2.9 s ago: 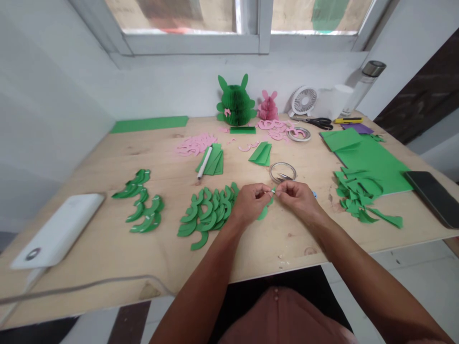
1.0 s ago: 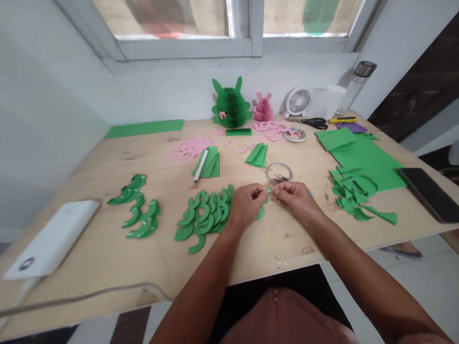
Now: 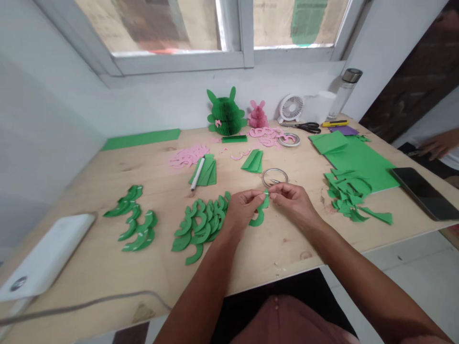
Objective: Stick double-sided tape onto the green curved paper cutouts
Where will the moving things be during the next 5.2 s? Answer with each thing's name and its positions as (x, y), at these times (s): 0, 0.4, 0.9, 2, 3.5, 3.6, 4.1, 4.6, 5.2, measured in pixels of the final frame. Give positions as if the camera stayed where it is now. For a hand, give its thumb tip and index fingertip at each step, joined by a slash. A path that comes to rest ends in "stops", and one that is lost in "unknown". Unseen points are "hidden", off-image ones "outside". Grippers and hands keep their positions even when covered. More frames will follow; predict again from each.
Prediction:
green curved paper cutout: (262, 208) (263, 210) (265, 211) (265, 210) (266, 208) (267, 206) (259, 198) stops
left hand: (268, 195)/(268, 197) (272, 197)/(270, 200) (274, 201)/(271, 202) (270, 200)/(269, 204) (269, 197)/(269, 201) (270, 199)/(270, 201) (259, 193)/(258, 198) stops
right hand: (269, 195)/(269, 194) (270, 192)/(272, 196) (271, 192)/(273, 199) (269, 196)/(273, 200) (271, 195)/(274, 198) (272, 194)/(275, 196) (289, 181)/(286, 182) (282, 182)/(278, 182) (280, 183)/(278, 184)

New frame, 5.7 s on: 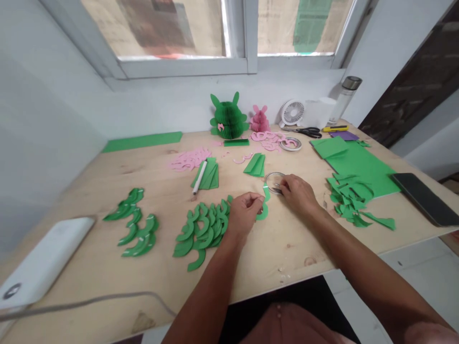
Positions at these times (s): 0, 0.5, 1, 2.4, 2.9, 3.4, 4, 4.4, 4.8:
green curved paper cutout: (265, 203) (263, 202) (265, 201) (264, 195) (265, 195) (267, 193) (268, 193) (265, 195) (265, 195)
right hand: (284, 186)/(282, 189) (274, 192)/(277, 195) (270, 198)/(272, 200) (270, 196)/(273, 198) (268, 201)/(270, 204) stops

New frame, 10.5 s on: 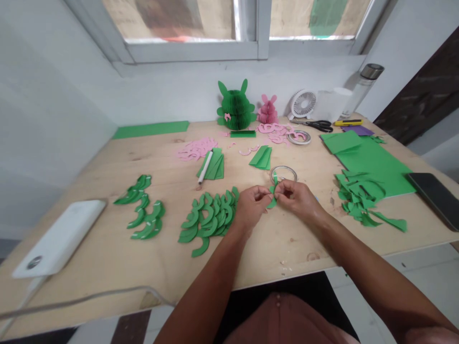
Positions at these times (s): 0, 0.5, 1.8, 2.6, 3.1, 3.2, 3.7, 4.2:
right hand: (276, 197)/(278, 198) (276, 195)/(275, 196) (276, 194)/(275, 195) (277, 192)/(275, 192) (276, 194)/(282, 197) (276, 194)/(280, 197) (276, 194)/(278, 196) (293, 176)/(293, 180)

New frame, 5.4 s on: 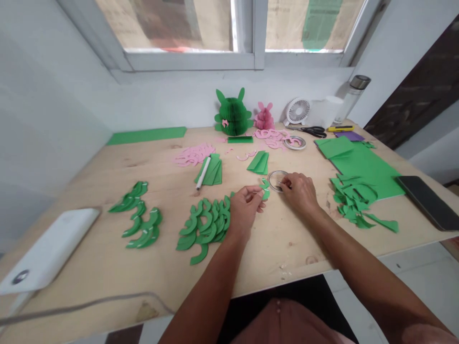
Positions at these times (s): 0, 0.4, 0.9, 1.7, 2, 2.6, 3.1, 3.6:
left hand: (265, 193)/(261, 190) (264, 192)/(261, 190) (262, 197)/(258, 187) (266, 200)/(265, 188) stops
right hand: (283, 185)/(282, 186) (283, 184)/(282, 187) (281, 184)/(282, 188) (269, 201)/(272, 203) stops

